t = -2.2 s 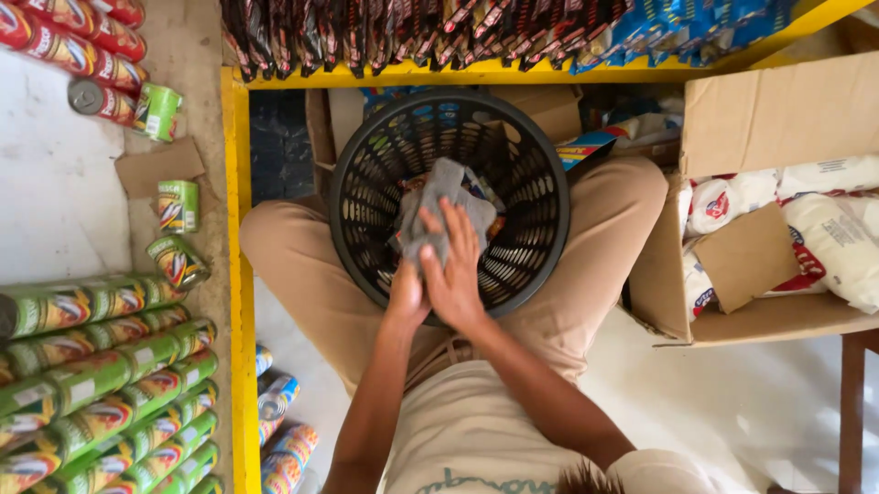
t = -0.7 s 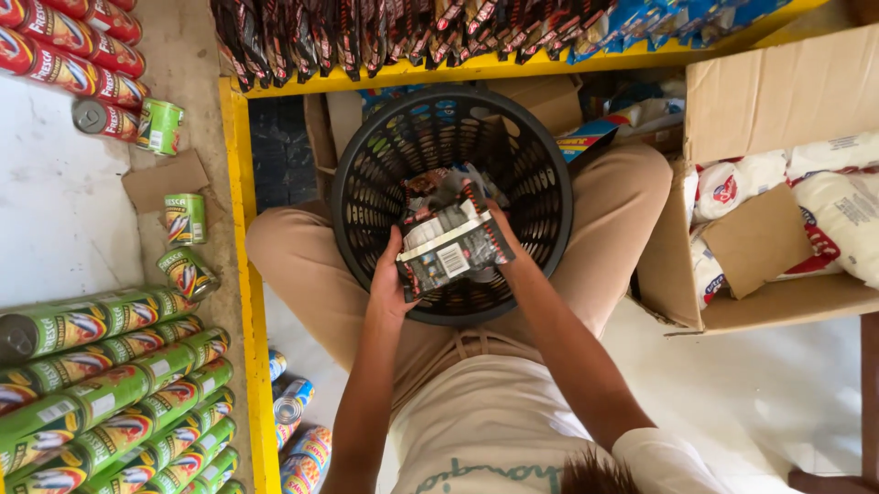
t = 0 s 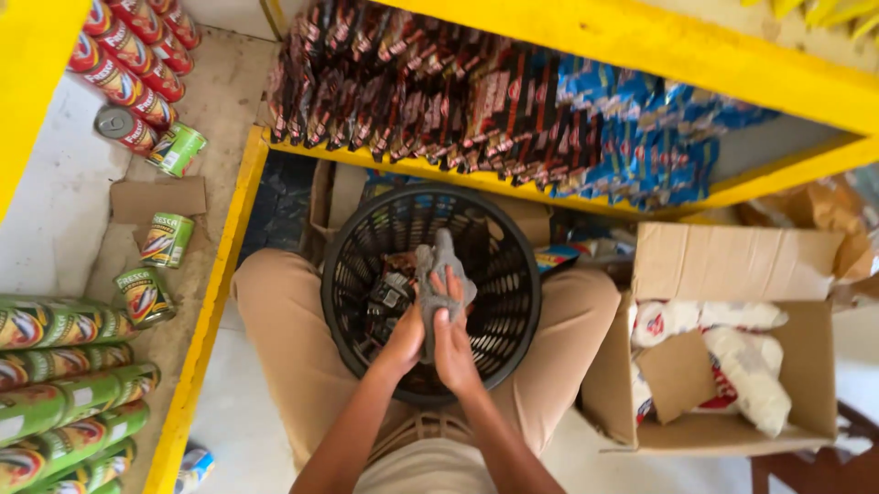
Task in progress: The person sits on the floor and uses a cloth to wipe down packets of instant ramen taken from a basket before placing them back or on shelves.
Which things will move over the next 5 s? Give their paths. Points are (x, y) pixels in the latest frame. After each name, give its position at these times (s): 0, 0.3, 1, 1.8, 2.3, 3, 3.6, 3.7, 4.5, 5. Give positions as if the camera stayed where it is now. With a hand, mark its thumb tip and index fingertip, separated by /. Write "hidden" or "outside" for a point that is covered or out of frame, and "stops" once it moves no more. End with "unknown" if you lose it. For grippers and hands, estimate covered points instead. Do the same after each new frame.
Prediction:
gray cloth: (444, 281) (445, 275) (456, 301) (454, 355) (449, 282) (469, 289) (541, 206) (516, 200) (507, 234) (507, 234)
black and red ramen packet: (422, 295) (428, 320) (446, 327) (455, 311) (434, 260) (442, 296) (401, 286) (401, 285) (412, 286) (432, 265)
left hand: (416, 292)/(439, 284) (415, 301)/(438, 294) (408, 321)/(419, 275) (448, 325)/(467, 311) (422, 270)/(435, 275) (418, 294)/(439, 293) (382, 278)/(404, 277) (384, 278)/(405, 276) (416, 289)/(430, 270) (403, 279)/(412, 263)
right hand: (442, 311)/(436, 277) (456, 281)/(447, 264) (460, 290)/(436, 302) (482, 302)/(459, 305) (466, 290)/(458, 259) (481, 257)/(471, 260) (550, 198)/(562, 175) (491, 208)/(515, 181) (434, 249)/(430, 226) (444, 237)/(447, 233)

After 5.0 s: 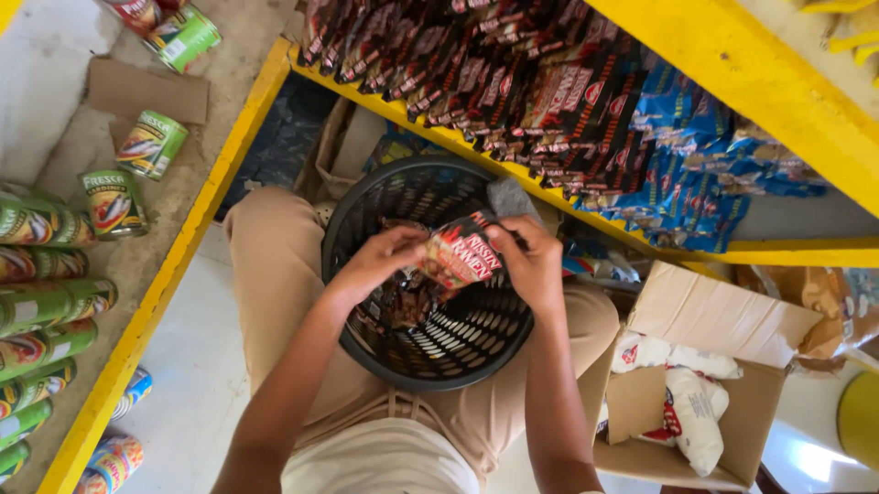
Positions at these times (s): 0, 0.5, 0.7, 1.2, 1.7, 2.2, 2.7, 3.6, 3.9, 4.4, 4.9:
black and red ramen packet: (463, 254) (545, 176) (564, 122) (569, 94) (564, 94) (570, 95) (570, 107) (564, 103) (559, 105) (555, 110) (556, 114)
left hand: (427, 259)/(433, 241) (486, 213)/(494, 201) (502, 164)/(505, 161) (510, 148)/(517, 142) (508, 148)/(510, 143) (505, 128)/(500, 138) (504, 124)/(517, 116) (512, 149)/(519, 148) (496, 142)/(505, 147) (499, 150)/(500, 148) (499, 154)/(500, 152)
right hand: (490, 232)/(493, 228) (591, 148)/(584, 157) (617, 98)/(610, 105) (617, 55)/(614, 68) (624, 64)/(632, 57) (631, 70)/(641, 56) (628, 78)/(635, 85) (619, 76)/(630, 68) (606, 83)/(610, 83) (605, 86)/(624, 82) (605, 81)/(621, 81)

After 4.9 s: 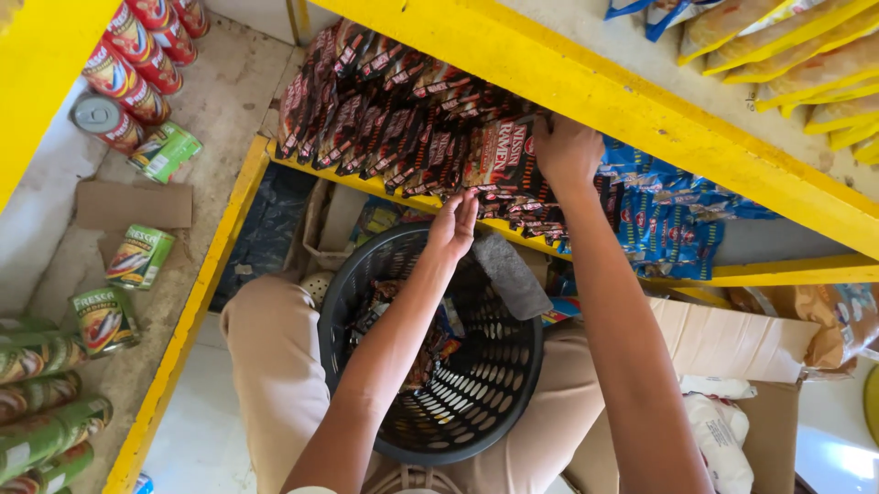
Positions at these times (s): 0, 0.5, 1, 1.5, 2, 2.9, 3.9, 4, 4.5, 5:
gray cloth: (511, 276) (511, 276) (511, 276) (511, 276) (504, 263) (489, 258) (495, 305) stops
left hand: (460, 195)/(461, 193) (453, 190)/(457, 191) (456, 185)/(456, 180) (452, 199)/(451, 198) (408, 281)/(410, 279) (366, 314)/(366, 312) (376, 363)/(359, 312) (372, 364)/(357, 311) (384, 354)/(370, 307) (382, 350)/(376, 313)
right hand: (537, 120)/(552, 117) (533, 125)/(533, 116) (526, 120)/(542, 102) (548, 117)/(554, 107) (517, 288)/(520, 276) (508, 274)/(519, 259) (556, 297)/(531, 283) (553, 298)/(528, 284) (566, 298)/(534, 282) (574, 300)/(539, 281)

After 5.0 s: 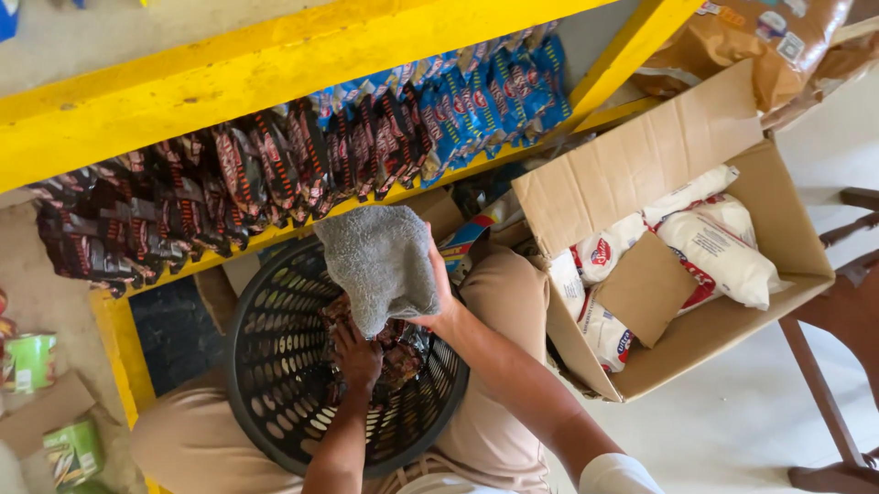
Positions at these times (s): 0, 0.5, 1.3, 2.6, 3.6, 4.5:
gray cloth: (379, 263) (378, 262) (376, 256) (402, 287) (374, 287) (393, 288)
black and red ramen packet: hidden hidden (328, 307) (362, 325) (325, 368) (373, 353)
left hand: (377, 340)/(349, 316) (351, 340)/(343, 329) (295, 302)/(298, 304) (352, 347)/(339, 307) (302, 403)/(304, 337) (330, 388)/(351, 340)
right hand: (429, 223)/(378, 231) (449, 228)/(389, 235) (424, 233)/(378, 246) (380, 272)/(360, 282) (350, 325)/(344, 295) (379, 284)/(370, 291)

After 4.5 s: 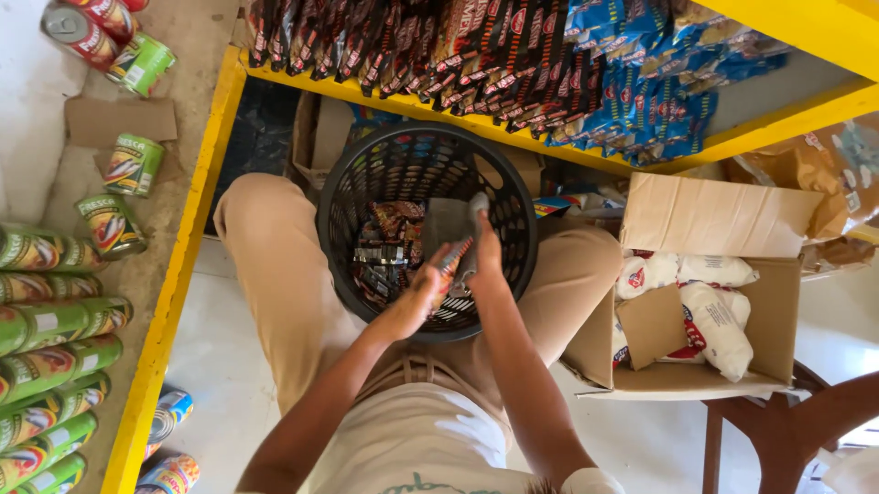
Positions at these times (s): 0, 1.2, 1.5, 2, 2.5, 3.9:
black and red ramen packet: (450, 268) (436, 250) (438, 249) (424, 263) (422, 261) (448, 241)
left hand: (429, 271)/(444, 246) (428, 253)/(444, 222) (412, 246)/(451, 262) (408, 245)/(444, 244) (406, 239)/(443, 230) (439, 262)/(445, 221)
right hand: (481, 214)/(458, 217) (460, 233)/(459, 231) (484, 215)/(467, 214) (435, 244)/(447, 211) (433, 236)/(442, 208) (470, 216)/(461, 204)

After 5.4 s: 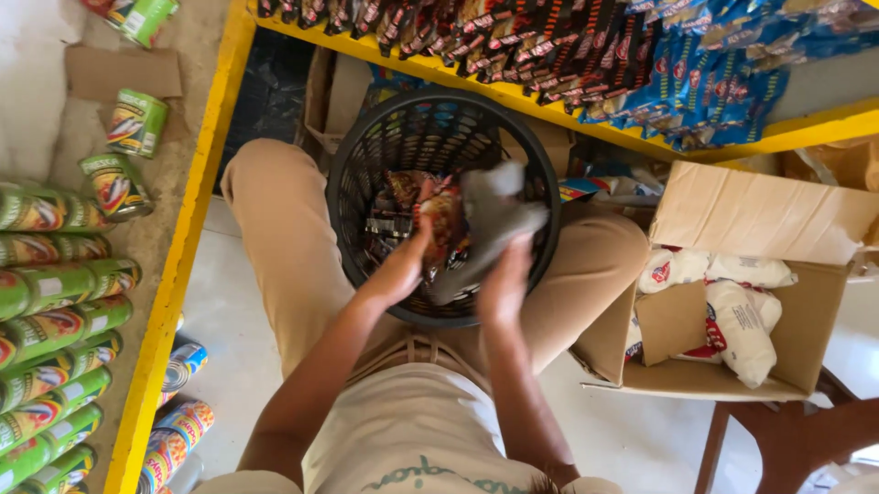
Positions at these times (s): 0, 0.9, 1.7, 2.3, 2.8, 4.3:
gray cloth: (488, 226) (470, 208) (493, 225) (456, 227) (460, 217) (488, 238)
black and red ramen packet: (437, 224) (441, 245) (444, 256) (440, 224) stops
left hand: (422, 219)/(452, 217) (423, 231)/(453, 224) (402, 219)/(447, 211) (430, 233)/(460, 238) (433, 236)/(435, 237) (452, 278)/(468, 205)
right hand: (535, 234)/(513, 207) (484, 190)/(463, 188) (503, 198)/(476, 195) (463, 232)/(460, 200) (466, 215)/(463, 192) (500, 215)/(488, 203)

